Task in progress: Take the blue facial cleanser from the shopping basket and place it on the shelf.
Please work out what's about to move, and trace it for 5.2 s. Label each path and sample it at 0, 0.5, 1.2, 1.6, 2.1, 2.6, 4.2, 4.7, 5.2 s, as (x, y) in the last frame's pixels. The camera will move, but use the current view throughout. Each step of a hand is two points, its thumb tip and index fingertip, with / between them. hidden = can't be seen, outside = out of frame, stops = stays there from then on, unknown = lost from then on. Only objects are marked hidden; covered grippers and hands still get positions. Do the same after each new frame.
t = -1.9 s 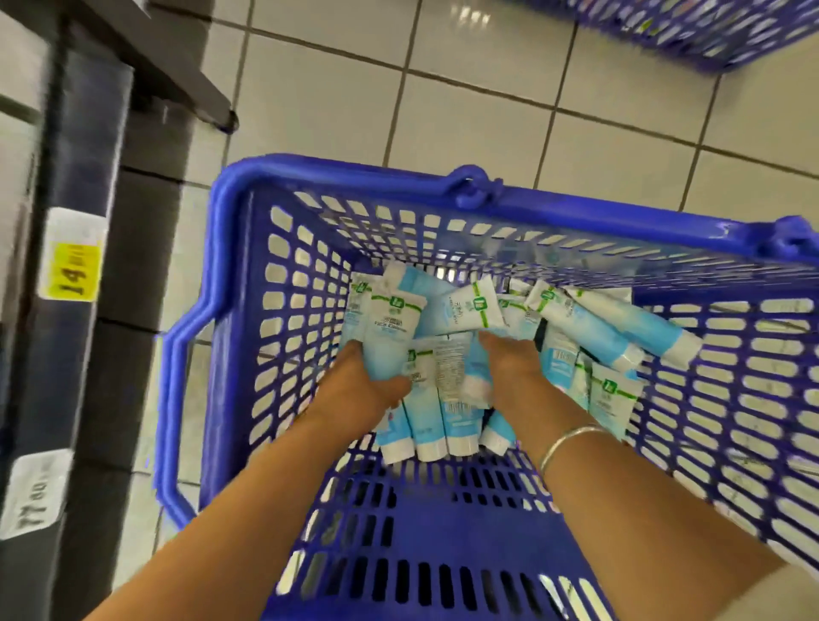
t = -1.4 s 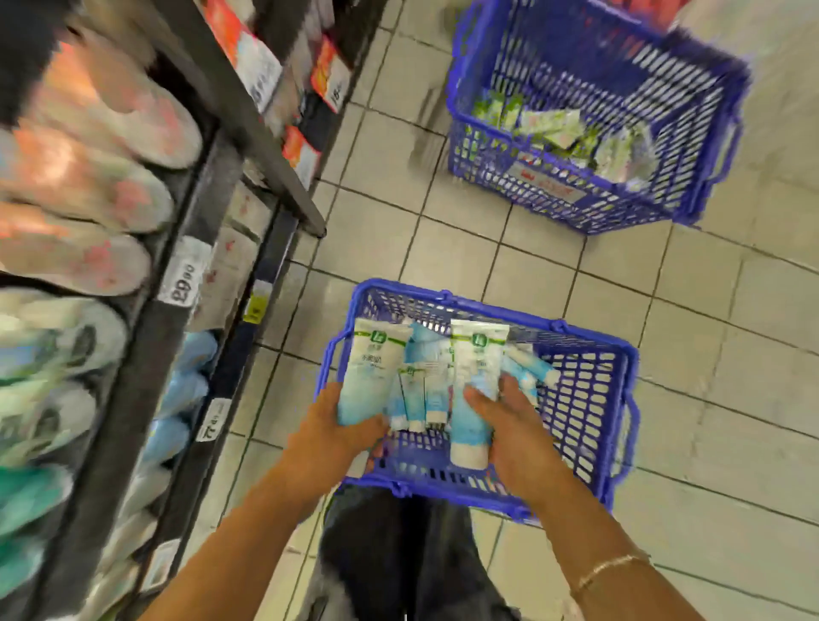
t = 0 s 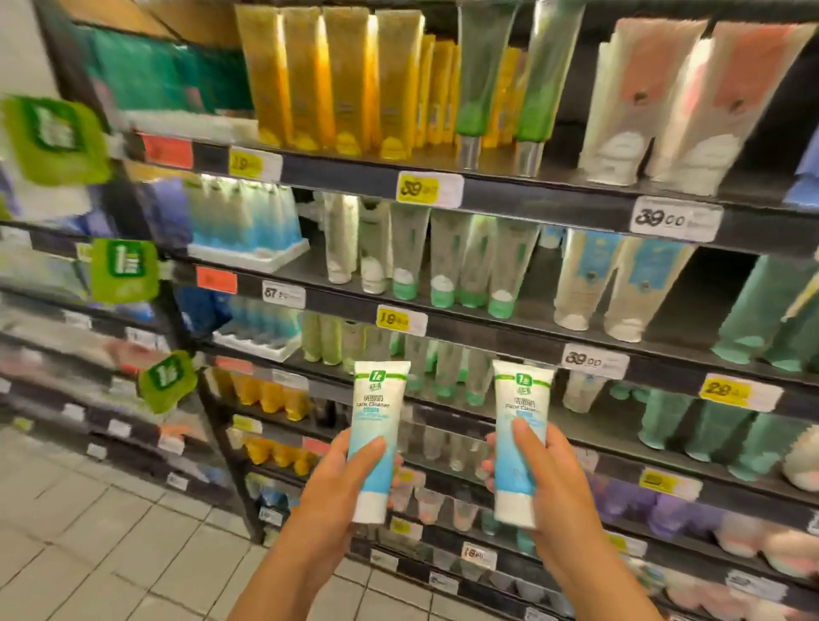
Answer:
blue and white cleanser tube: (375, 439) (131, 372) (132, 266) (137, 248) (148, 253) (169, 287) (223, 307) (220, 309) (218, 311)
blue and white cleanser tube: (518, 442) (313, 351) (280, 230) (268, 226) (277, 230) stops
left hand: (384, 444)/(389, 431) (152, 379)/(172, 368) (157, 281)/(158, 272) (161, 269)/(170, 256) (160, 274)/(179, 260) (180, 311)/(199, 298) (234, 325)/(229, 309) unknown
right hand: (508, 422)/(502, 418) (289, 339)/(285, 331) (259, 221)/(268, 207) (250, 221)/(251, 202) (253, 229)/(264, 209) (239, 253)/(245, 233) (225, 307)/(238, 306) unknown

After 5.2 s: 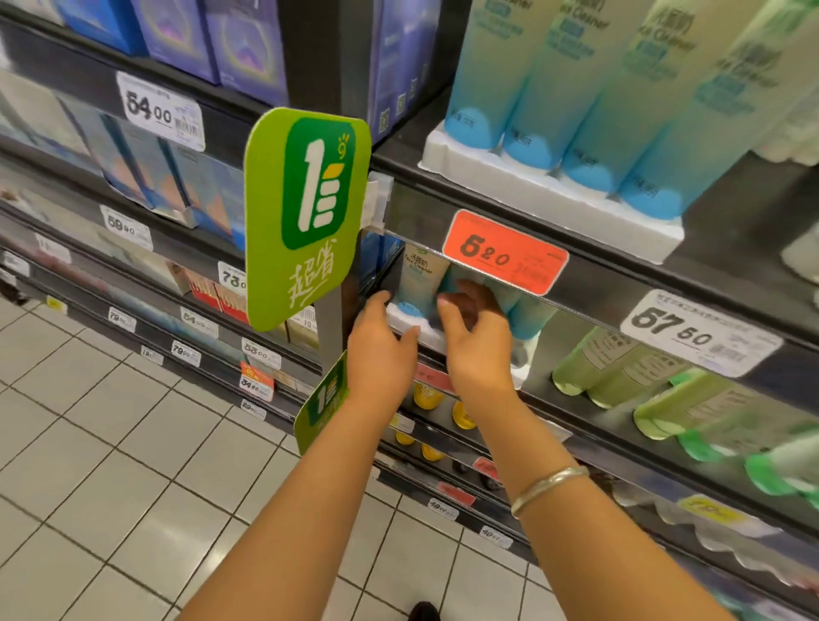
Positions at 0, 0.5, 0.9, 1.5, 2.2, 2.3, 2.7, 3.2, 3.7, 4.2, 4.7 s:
left hand: (416, 320)/(392, 293) (515, 497)/(528, 498) outside outside unknown
right hand: (444, 297)/(443, 302) (645, 601)/(635, 605) outside outside outside outside outside outside outside outside outside

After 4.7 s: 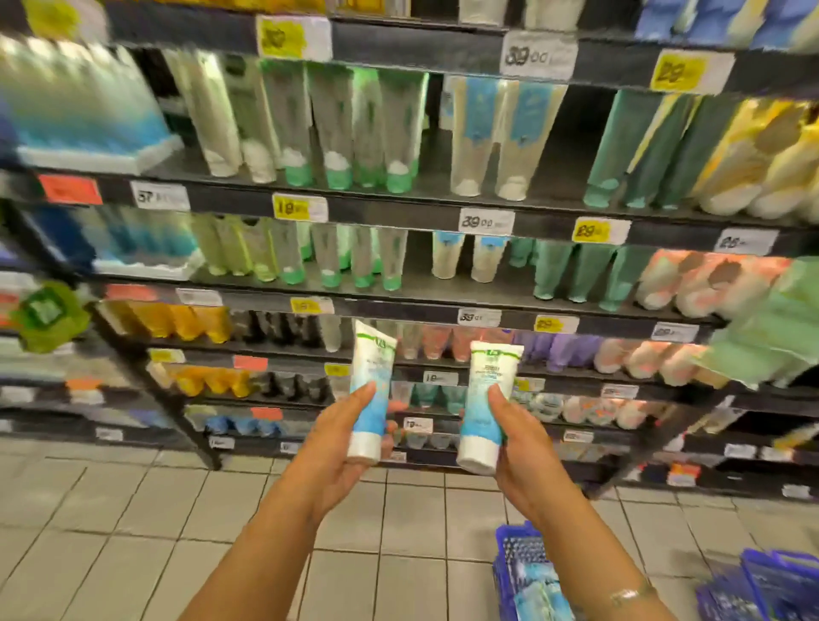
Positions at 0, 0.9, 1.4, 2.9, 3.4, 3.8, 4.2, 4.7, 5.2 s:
blue and white cleanser tube: (370, 391) (37, 312) (28, 285) (5, 264) (64, 262) (126, 260) (132, 238) stops
blue and white cleanser tube: (486, 406) (159, 285) (125, 248) (130, 241) (120, 239) (112, 236) stops
left hand: (379, 387)/(393, 393) (41, 305)/(73, 305) (32, 281)/(52, 281) (1, 265)/(37, 262) (65, 266)/(85, 264) (126, 261)/(131, 260) (132, 250)/(139, 236) (126, 252)/(133, 236) (110, 268)/(121, 265)
right hand: (484, 390)/(465, 391) (151, 284)/(148, 281) (117, 238)/(128, 240) (123, 244)/(142, 244) (122, 242)/(123, 247) (134, 252)/(146, 248) (150, 233)/(146, 238) (145, 233)/(162, 243) (166, 271)/(164, 271)

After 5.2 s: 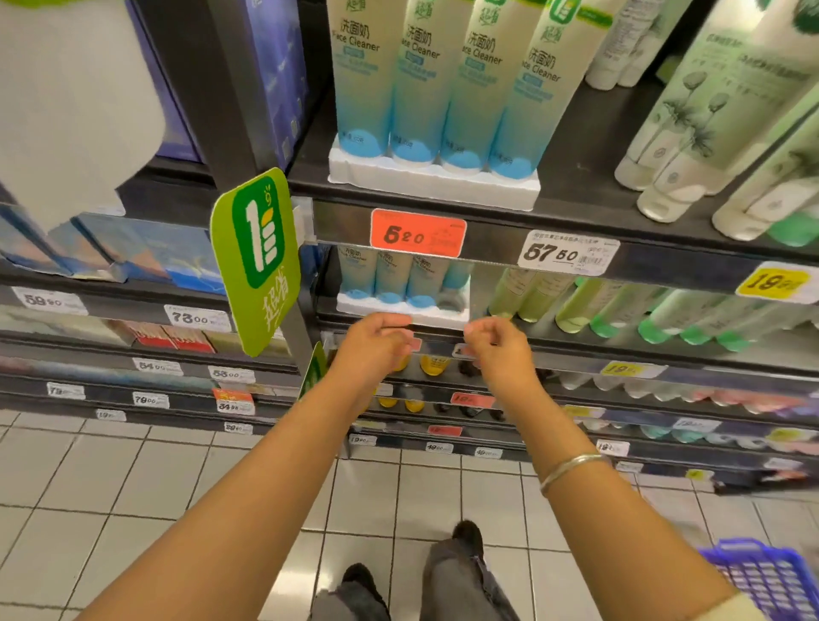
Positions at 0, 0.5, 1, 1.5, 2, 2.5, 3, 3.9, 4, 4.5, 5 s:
blue and white cleanser tube: hidden hidden hidden (685, 614) (685, 614) (685, 614) (685, 610) outside outside outside outside
left hand: (410, 333)/(414, 322) (513, 479)/(518, 468) outside outside outside outside/(673, 609) outside/(666, 602) outside outside outside outside
right hand: (467, 328)/(467, 331) (618, 552)/(616, 553) outside outside outside outside outside outside outside outside outside

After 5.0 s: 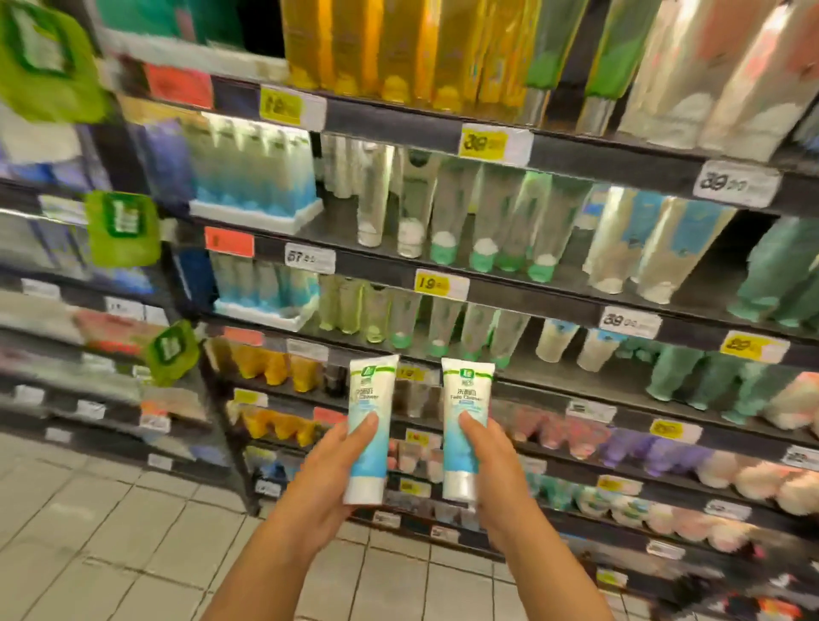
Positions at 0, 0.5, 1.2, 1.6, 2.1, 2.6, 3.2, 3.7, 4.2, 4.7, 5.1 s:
blue and white cleanser tube: (370, 429) (189, 368) (202, 283) (189, 273) (185, 268) (175, 261) (112, 57) outside outside outside outside
blue and white cleanser tube: (465, 428) (296, 353) (279, 291) (275, 289) (272, 288) (205, 252) (205, 252) hidden hidden hidden hidden
left hand: (380, 423)/(387, 420) (201, 359)/(213, 361) (208, 279)/(220, 286) (189, 267)/(207, 275) (186, 265)/(206, 269) (178, 274)/(198, 263) (158, 117)/(145, 77) outside (197, 34)/(190, 17) (194, 39)/(195, 41) (194, 35)/(198, 35)
right hand: (456, 416)/(448, 409) (296, 357)/(300, 353) (287, 292)/(293, 303) (287, 295)/(297, 293) (285, 301)/(282, 308) (238, 272)/(242, 269) (120, 53)/(118, 42) outside outside outside outside

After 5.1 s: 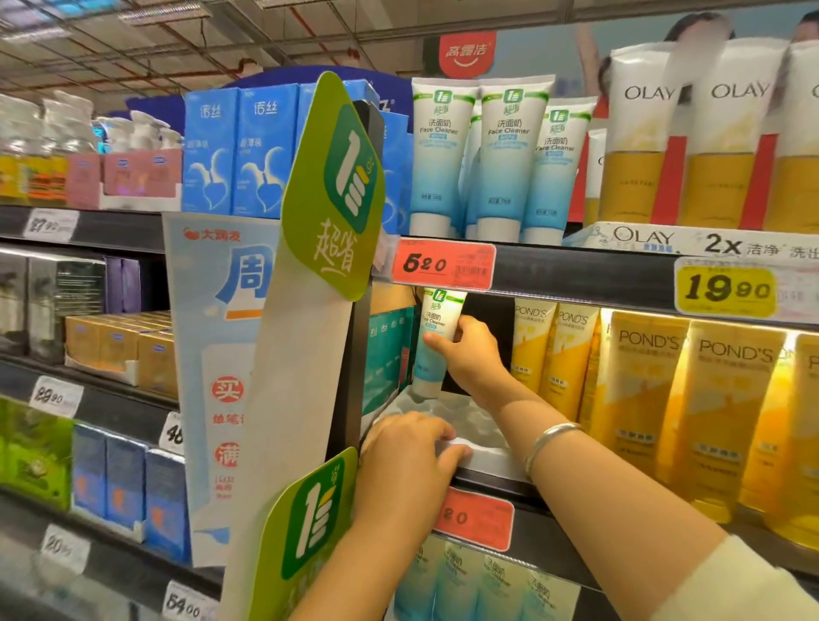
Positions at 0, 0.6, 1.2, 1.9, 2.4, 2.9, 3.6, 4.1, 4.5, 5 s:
left hand: (470, 427)/(460, 413) (471, 427)/(459, 410) (479, 421)/(487, 417) unknown
right hand: (423, 333)/(436, 321) (414, 346)/(434, 331) (477, 339)/(472, 341) unknown

